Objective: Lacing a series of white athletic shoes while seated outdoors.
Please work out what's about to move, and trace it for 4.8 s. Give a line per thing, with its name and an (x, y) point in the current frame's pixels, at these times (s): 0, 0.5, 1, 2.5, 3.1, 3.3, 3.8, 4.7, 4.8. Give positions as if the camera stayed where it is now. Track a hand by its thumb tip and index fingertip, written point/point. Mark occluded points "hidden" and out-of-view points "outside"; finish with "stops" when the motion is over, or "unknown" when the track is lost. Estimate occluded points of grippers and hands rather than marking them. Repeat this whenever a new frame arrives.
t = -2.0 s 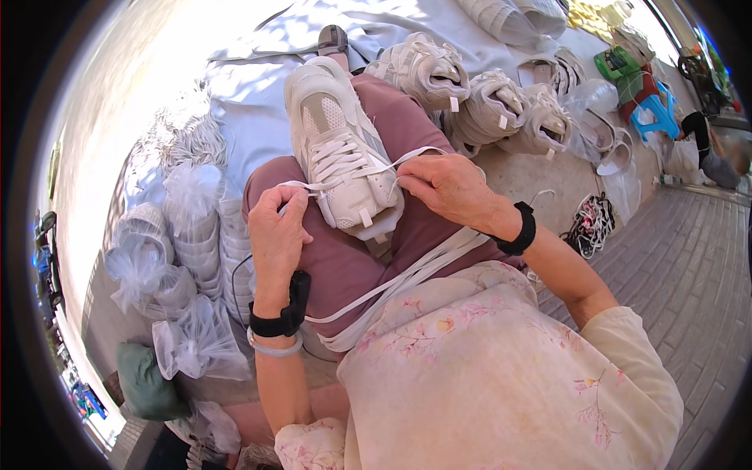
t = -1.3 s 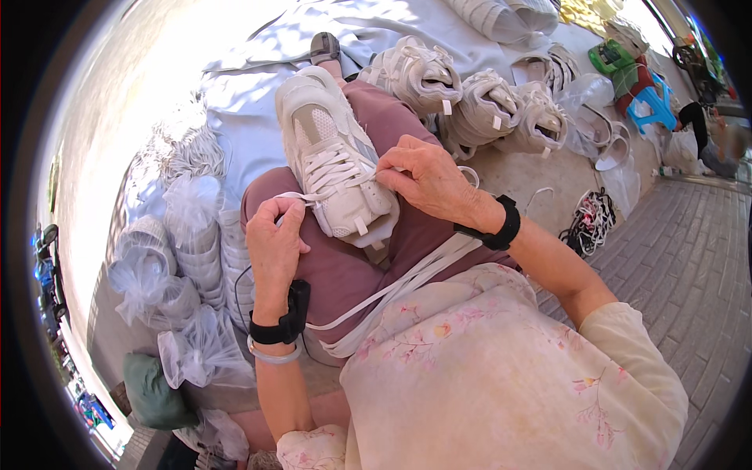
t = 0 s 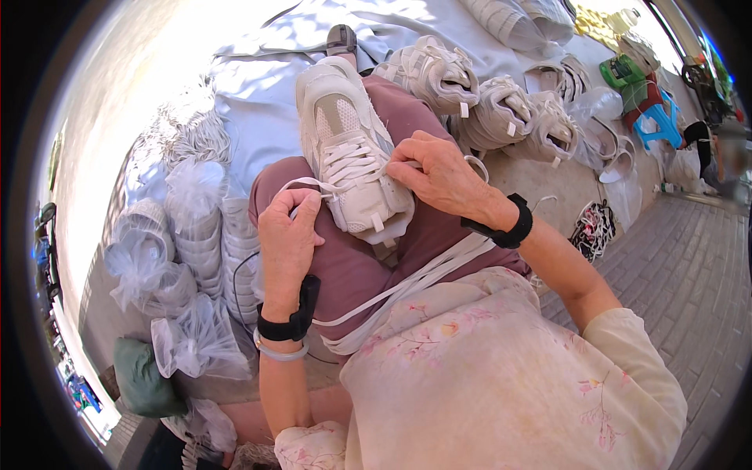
left hand: (315, 191)/(316, 198) (325, 195)/(323, 202) (341, 218)/(322, 201) (337, 199)/(337, 191) (448, 294)/(446, 281) (357, 220)/(370, 227) (372, 234)/(388, 252) (220, 252)/(237, 267) (217, 252)/(234, 261)
right hand: (392, 170)/(396, 166) (395, 169)/(400, 167) (392, 200)/(398, 165) (371, 236)/(373, 230) (410, 220)/(408, 228) (449, 351)/(443, 344) (417, 255)/(411, 253) (430, 167)/(427, 186) (430, 166)/(429, 184)

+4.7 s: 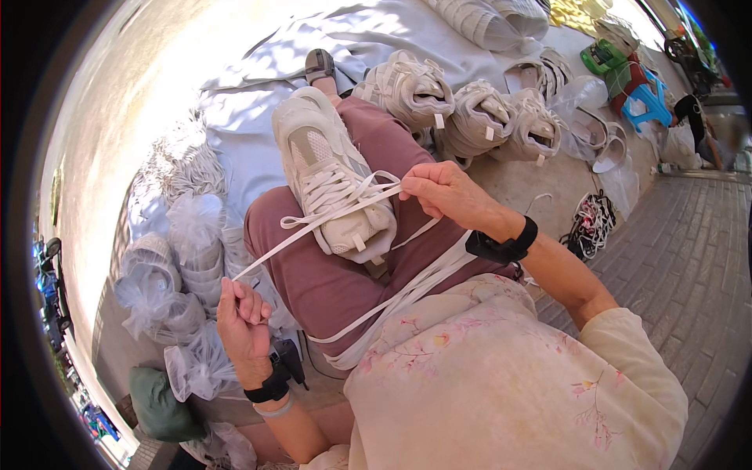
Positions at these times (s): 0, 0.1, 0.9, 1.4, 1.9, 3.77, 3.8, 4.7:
left hand: (221, 280)/(236, 293) (218, 280)/(234, 288) (353, 225)/(361, 222) (357, 212)/(363, 213) (356, 208)/(361, 211) (354, 208)/(362, 217) (354, 209)/(363, 218) (359, 212)/(363, 211)
right hand: (405, 183)/(406, 202) (406, 182)/(409, 200) (416, 242)/(418, 236) (389, 200)/(389, 195) (382, 197)/(382, 191) stops

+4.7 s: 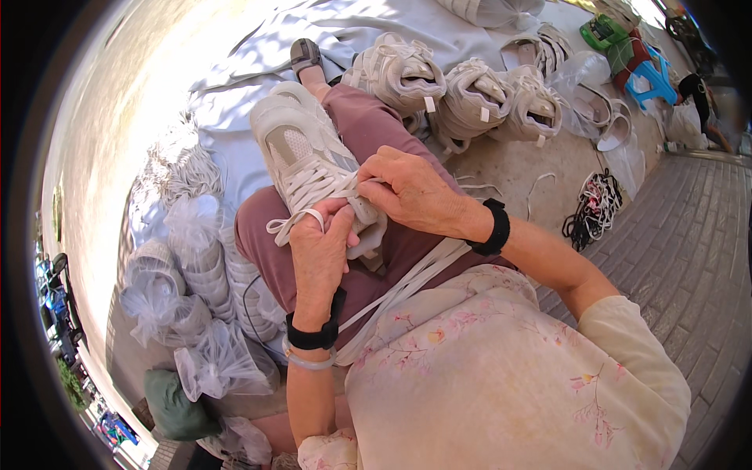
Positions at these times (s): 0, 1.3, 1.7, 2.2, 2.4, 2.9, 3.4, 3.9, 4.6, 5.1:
white athletic shoe: (313, 168) (309, 170) (300, 172) (298, 173) (302, 171) (307, 171) stops
left hand: (346, 208)/(352, 206) (281, 251)/(301, 246) (271, 245)/(292, 241) (274, 234)/(290, 225) (274, 227)/(297, 227) (288, 241)/(292, 226) (307, 240)/(296, 225) (303, 231)/(300, 226) (304, 220)/(299, 216) (305, 224)/(296, 222)
right hand: (366, 188)/(367, 182) (350, 248)/(337, 232) (343, 232)/(331, 213) (328, 233)/(323, 222) (330, 234)/(323, 224) (330, 229)/(326, 222) (332, 227)/(329, 220) (332, 228)/(329, 222) (331, 229)/(322, 217) (330, 227)/(321, 216)

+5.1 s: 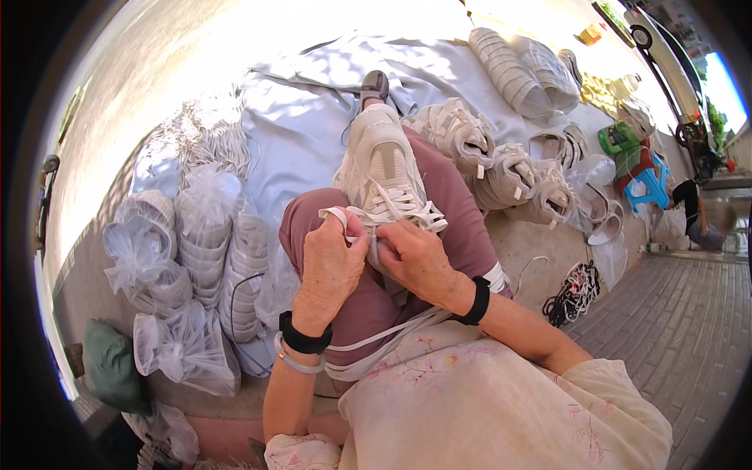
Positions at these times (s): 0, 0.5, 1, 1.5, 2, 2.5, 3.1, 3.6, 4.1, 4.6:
white flat shoelace: (392, 207) (392, 209) (390, 211) (396, 219) (396, 216) (397, 219) (377, 215) (373, 215) (395, 221) (392, 220)
left hand: (363, 236)/(355, 231) (359, 232)/(351, 223) (336, 210)/(336, 202) (344, 216)/(339, 208) (355, 217)/(345, 200) (333, 226)/(329, 229) (382, 250)/(385, 252) (363, 243)/(370, 240) (363, 254)/(375, 265) (375, 246)/(384, 262)
right hand: (383, 246)/(380, 234) (376, 244)/(380, 239) (398, 252)/(402, 249) (471, 242)/(477, 242) (465, 244)/(469, 244) (464, 243)/(466, 243) (389, 221)/(402, 217) (391, 213)/(394, 212) (366, 309)/(363, 295) (419, 261)/(423, 246)

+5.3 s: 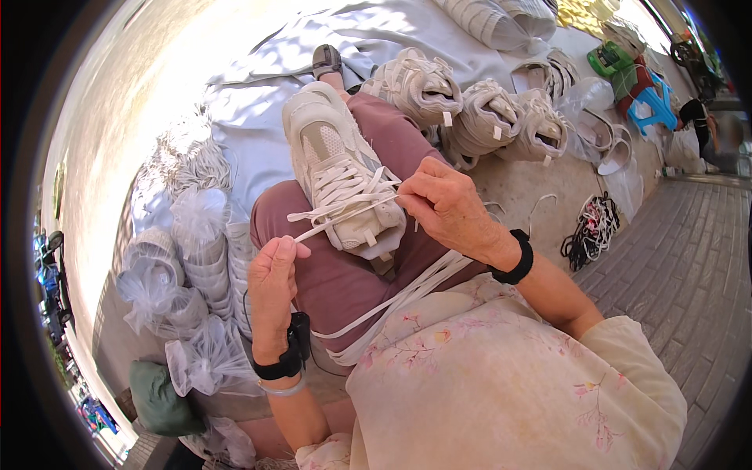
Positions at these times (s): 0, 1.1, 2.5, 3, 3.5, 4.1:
left hand: (289, 242)/(304, 256) (319, 219)/(312, 226) (295, 237)/(294, 238) (305, 249)/(287, 245) (298, 234)/(293, 248) (284, 253)/(291, 263)
right hand: (403, 201)/(407, 199) (399, 214)/(396, 191) (415, 171)/(417, 165) (409, 211)/(410, 204) (377, 227)/(372, 211) (408, 235)/(402, 233)

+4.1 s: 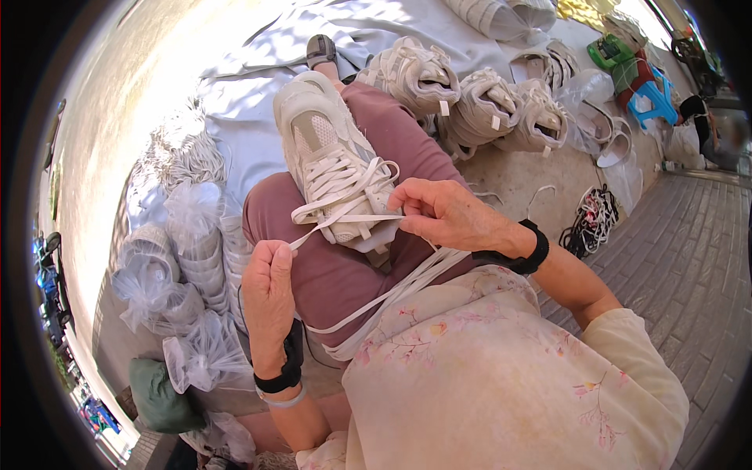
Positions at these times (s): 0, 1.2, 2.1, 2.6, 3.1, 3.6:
left hand: (277, 246)/(285, 256) (308, 230)/(316, 220) (306, 226)/(305, 221) (305, 229)/(302, 227) stops
right hand: (405, 227)/(399, 225) (406, 224)/(397, 219) (400, 196)/(401, 196) (391, 201)/(389, 196) (385, 203)/(390, 196) (386, 227)/(395, 203)

